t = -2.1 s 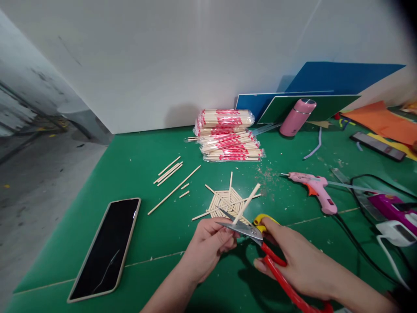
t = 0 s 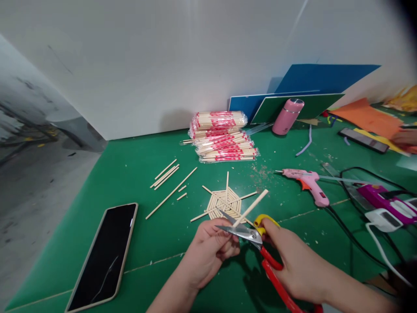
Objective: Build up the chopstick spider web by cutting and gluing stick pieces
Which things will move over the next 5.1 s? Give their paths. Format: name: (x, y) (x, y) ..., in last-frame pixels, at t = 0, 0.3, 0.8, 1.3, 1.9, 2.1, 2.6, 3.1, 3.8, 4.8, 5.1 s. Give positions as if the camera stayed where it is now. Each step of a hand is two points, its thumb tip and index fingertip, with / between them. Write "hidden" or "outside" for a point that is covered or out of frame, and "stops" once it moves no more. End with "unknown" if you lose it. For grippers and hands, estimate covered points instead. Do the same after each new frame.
scissors with red and yellow handles: (263, 243) (258, 237) (255, 235) (258, 236) (259, 237) (255, 234) (261, 239) (258, 233) (261, 239) stops
wooden chopstick piece: (250, 209) (245, 201) (244, 202) (244, 202) (243, 201) (240, 199) (246, 207) (242, 201) stops
left hand: (234, 228)/(234, 239) (232, 222)/(234, 238) (228, 221)/(234, 231) (230, 223)/(232, 234) (231, 223)/(233, 234) (229, 221)/(232, 228) (235, 229)/(227, 243) (232, 222)/(235, 234) (235, 228)/(231, 242) (231, 222)/(232, 230) (230, 223)/(232, 234)
right hand: (263, 260)/(261, 248) (253, 254)/(257, 236) (257, 250)/(257, 237) (255, 257)/(256, 234) (261, 250)/(261, 240) (253, 248)/(260, 237) (258, 257)/(260, 237) (255, 248)/(261, 238) (263, 252)/(260, 241) (261, 248)/(262, 238) (255, 256)/(261, 238)

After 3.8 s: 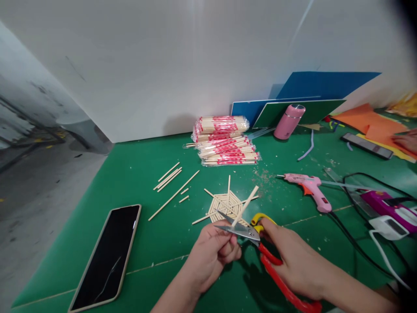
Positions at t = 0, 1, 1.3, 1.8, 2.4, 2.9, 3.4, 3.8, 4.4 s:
scissors with red and yellow handles: (262, 243) (260, 240) (261, 241) (263, 243) (258, 237) (259, 237) (264, 235) (262, 237) (267, 231)
wooden chopstick piece: (245, 206) (245, 205) (246, 205) (246, 207) (240, 200) (244, 203) (248, 203) (246, 205) (210, 187)
left hand: (236, 230)/(232, 244) (232, 224)/(233, 232) (232, 226)/(233, 237) (234, 230)/(232, 239) (228, 221)/(227, 231) (233, 223)/(234, 233) (238, 220)/(238, 228) (234, 222)/(234, 230) (208, 212)/(207, 231)
right hand: (264, 256)/(261, 245) (262, 252)/(263, 242) (256, 260)/(263, 242) (265, 258)/(264, 250) (258, 262)/(259, 236) (259, 260)/(258, 236) (265, 258)/(258, 231) (272, 258)/(258, 222) (274, 259)/(265, 219)

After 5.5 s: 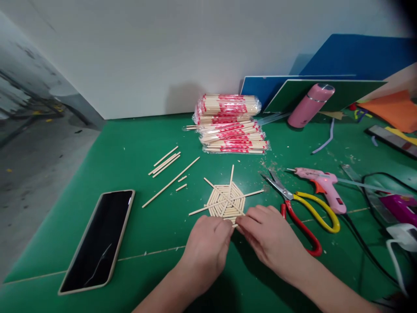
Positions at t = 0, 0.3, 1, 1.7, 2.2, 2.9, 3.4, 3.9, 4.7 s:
wooden chopstick piece: (235, 225) (234, 225) (231, 222) (242, 223) (239, 225) (234, 227) (234, 231) (252, 217) (223, 237)
left hand: (228, 231)/(231, 239) (228, 230)/(230, 240) (225, 228)/(226, 240) (220, 213)/(227, 212) (185, 198)/(189, 195) (228, 229)/(235, 228) (229, 229)/(235, 238) (225, 235)/(235, 228) (237, 243)/(243, 248)
right hand: (242, 227)/(238, 231) (240, 226)/(235, 229) (237, 225)/(236, 230) (247, 225)/(233, 222) (256, 209)/(247, 203) (242, 229)/(235, 231) (240, 235)/(233, 236) (254, 223)/(246, 221) (239, 252)/(225, 240)

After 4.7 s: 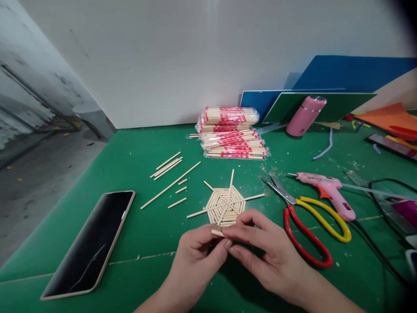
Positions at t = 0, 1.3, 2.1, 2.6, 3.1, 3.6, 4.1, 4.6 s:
pink hot glue gun: (326, 187) (337, 179) (277, 183) (277, 190) (254, 207) (256, 205) stops
wooden chopstick piece: (220, 234) (237, 254) (217, 228) (223, 237) (223, 238) (225, 236) (225, 230) (223, 241)
left hand: (235, 241)/(241, 246) (219, 266)/(227, 259) (207, 239)/(216, 232) (215, 238)/(214, 242) (213, 235)/(213, 241) (214, 232)/(215, 239) (215, 228)/(217, 233) (213, 236)/(214, 243)
right hand: (236, 251)/(221, 235) (332, 193)/(337, 195) (279, 203)/(276, 198) (272, 215)/(276, 211) (258, 227)/(263, 218) (260, 225)/(264, 215) (259, 220)/(266, 214) (262, 225)/(268, 222)

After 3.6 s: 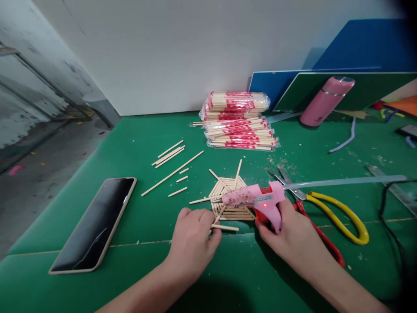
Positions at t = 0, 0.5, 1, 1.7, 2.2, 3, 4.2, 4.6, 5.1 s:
pink hot glue gun: (261, 198) (262, 194) (260, 196) (285, 223) (277, 236) (267, 234) (269, 234) stops
wooden chopstick piece: (225, 228) (226, 222) (222, 233) (221, 240) (222, 243) (224, 247) stops
left hand: (214, 224)/(214, 230) (215, 219)/(216, 224) (213, 228)/(213, 234) (208, 235)/(211, 243) (208, 237)/(211, 244) (210, 240)/(209, 251) stops
right hand: (263, 219)/(269, 209) (262, 214)/(271, 208) (266, 220)/(272, 217) (293, 258)/(283, 229) (287, 268)/(285, 260) (279, 267)/(273, 246) (280, 268)/(273, 243) (278, 269)/(276, 248) (278, 271)/(270, 244)

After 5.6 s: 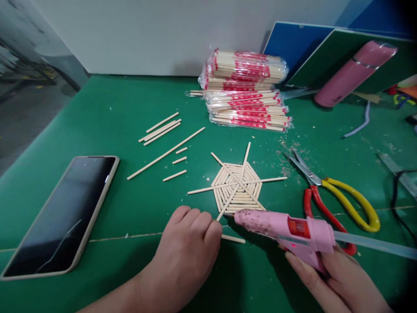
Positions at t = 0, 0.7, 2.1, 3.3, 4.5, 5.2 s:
pink hot glue gun: (292, 231) (292, 231) (308, 234) (322, 236) (327, 240) (339, 242)
right hand: (291, 260)/(282, 239) (289, 259)/(281, 237) (303, 263)/(296, 243) (323, 270)/(313, 249) (326, 272)/(313, 252) (337, 275)/(326, 253)

